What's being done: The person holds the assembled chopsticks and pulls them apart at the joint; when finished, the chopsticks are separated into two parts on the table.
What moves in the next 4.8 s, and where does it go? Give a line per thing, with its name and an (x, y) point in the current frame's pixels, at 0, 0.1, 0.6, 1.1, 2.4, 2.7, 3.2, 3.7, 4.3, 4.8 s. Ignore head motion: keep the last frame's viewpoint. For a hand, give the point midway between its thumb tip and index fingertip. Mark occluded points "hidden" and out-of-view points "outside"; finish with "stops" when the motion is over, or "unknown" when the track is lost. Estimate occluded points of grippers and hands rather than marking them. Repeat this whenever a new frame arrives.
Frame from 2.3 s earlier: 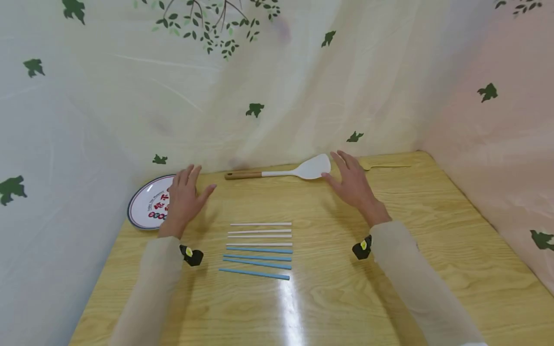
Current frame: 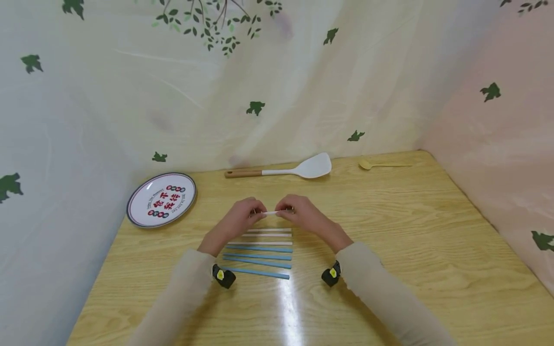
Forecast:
pale pink chopstick tip half: (261, 213) (261, 213) (262, 209) (204, 201) (311, 195) (314, 195) (319, 195) (319, 194) (314, 195) (314, 195)
pale pink chopstick handle half: (280, 212) (279, 212) (281, 208) (342, 190) (347, 191) stops
left hand: (267, 215) (267, 214) (267, 210) (211, 200) (313, 195) (315, 195) (321, 195) (321, 194) (295, 187) (252, 198)
right hand: (277, 213) (276, 212) (280, 209) (339, 191) (345, 191) (343, 191) (344, 192) (344, 192) (348, 183) (333, 183)

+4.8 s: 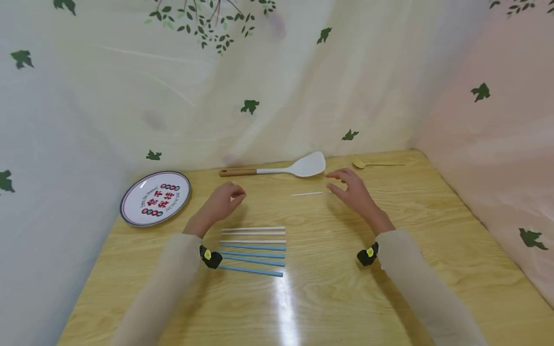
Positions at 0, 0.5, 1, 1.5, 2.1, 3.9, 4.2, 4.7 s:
pale pink chopstick tip half: (238, 229) (238, 229) (238, 229) (241, 227) (254, 219) hidden (213, 199) (289, 197)
pale pink chopstick handle half: (270, 228) (270, 228) (270, 228) (270, 226) (272, 220) hidden (345, 190) (348, 195)
left hand: (246, 197) (232, 219) (240, 227) (240, 226) (256, 220) unknown
right hand: (327, 181) (297, 203) (282, 223) (281, 226) (269, 219) unknown

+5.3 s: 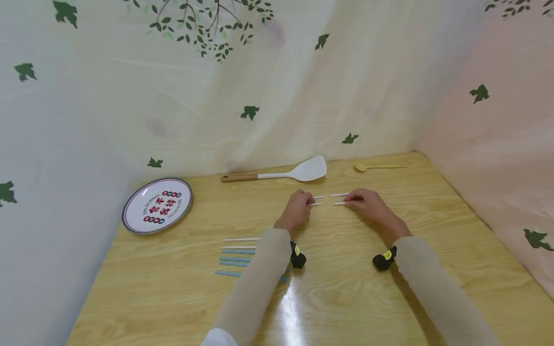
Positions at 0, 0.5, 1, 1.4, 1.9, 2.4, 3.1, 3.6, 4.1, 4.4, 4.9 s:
pale pink chopstick tip half: (312, 204) (317, 204) (317, 204) (317, 205) (317, 207) (298, 218) stops
pale pink chopstick tip half: (239, 239) (239, 239) (239, 239) (239, 239) (239, 239) (239, 239) (239, 239) (239, 239) (239, 239) (244, 234) (256, 228)
pale pink chopstick handle half: (272, 238) (272, 238) (272, 238) (272, 238) (272, 238) (272, 238) (272, 238) (272, 238) (272, 238) (272, 231) (276, 227)
left hand: (312, 205) (316, 204) (316, 204) (316, 204) (316, 201) (290, 188) (240, 206) (233, 233) (241, 239) (243, 232) (261, 228)
right hand: (345, 202) (343, 202) (344, 202) (343, 202) (343, 201) (337, 193) (308, 205) (286, 225) (282, 238) (282, 232) (270, 228)

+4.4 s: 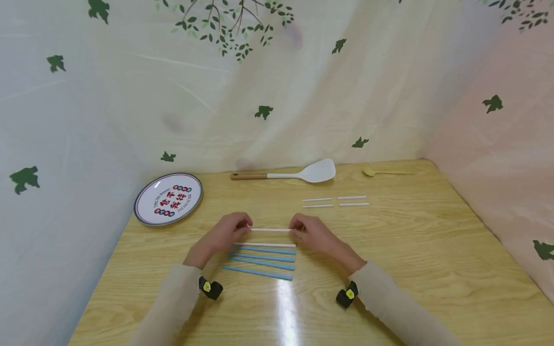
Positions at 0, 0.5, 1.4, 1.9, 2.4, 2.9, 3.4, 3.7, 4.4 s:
pale pink chopstick tip half: (255, 230) (267, 225) (253, 211) (246, 204) (288, 208) (319, 215) (324, 214) stops
pale pink chopstick handle half: (281, 230) (285, 225) (326, 209) (336, 210) (357, 209) stops
left hand: (252, 229) (271, 226) unknown
right hand: (290, 231) (279, 226) (321, 211) (333, 210) (356, 209) stops

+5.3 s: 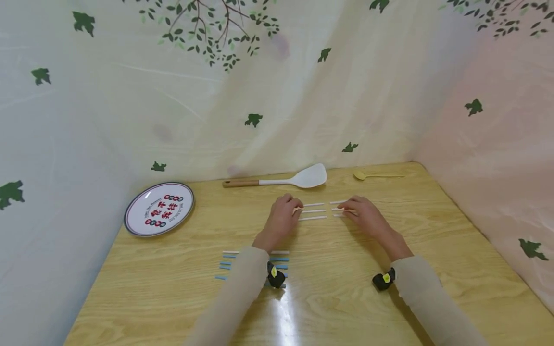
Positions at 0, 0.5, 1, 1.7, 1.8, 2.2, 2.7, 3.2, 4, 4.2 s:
pale pink chopstick tip half: (232, 252) (232, 252) (232, 252) (232, 252) (232, 252) (240, 257) (247, 243) (254, 239) (259, 239) (261, 238)
pale pink chopstick handle half: (279, 252) (279, 252) (279, 252) (279, 252) (279, 252) (264, 258) (265, 245) (269, 242) (275, 242) (277, 241)
left hand: (302, 209) (253, 221) (234, 242) (246, 251) (245, 251) (245, 250) (258, 237) (267, 234) stops
right hand: (342, 211) (329, 214) (305, 226) (283, 252) (283, 252) (282, 252) (274, 238) (276, 234) (280, 233) (282, 233)

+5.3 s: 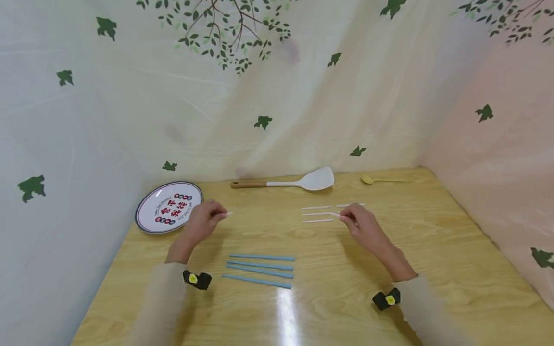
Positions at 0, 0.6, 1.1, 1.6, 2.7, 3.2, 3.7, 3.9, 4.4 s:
pale pink chopstick tip half: (224, 215) (270, 217) (312, 224) (324, 225) (327, 225) (314, 227) stops
pale pink chopstick handle half: (341, 216) (358, 219) (356, 224) stops
left hand: (231, 215) (275, 217) (313, 223) (322, 225) (323, 222) (276, 210) (245, 236) (249, 252) (251, 253)
right hand: (338, 217) (359, 219) (358, 224) (354, 225) (356, 220) (343, 218) (307, 238) (291, 251) (289, 257)

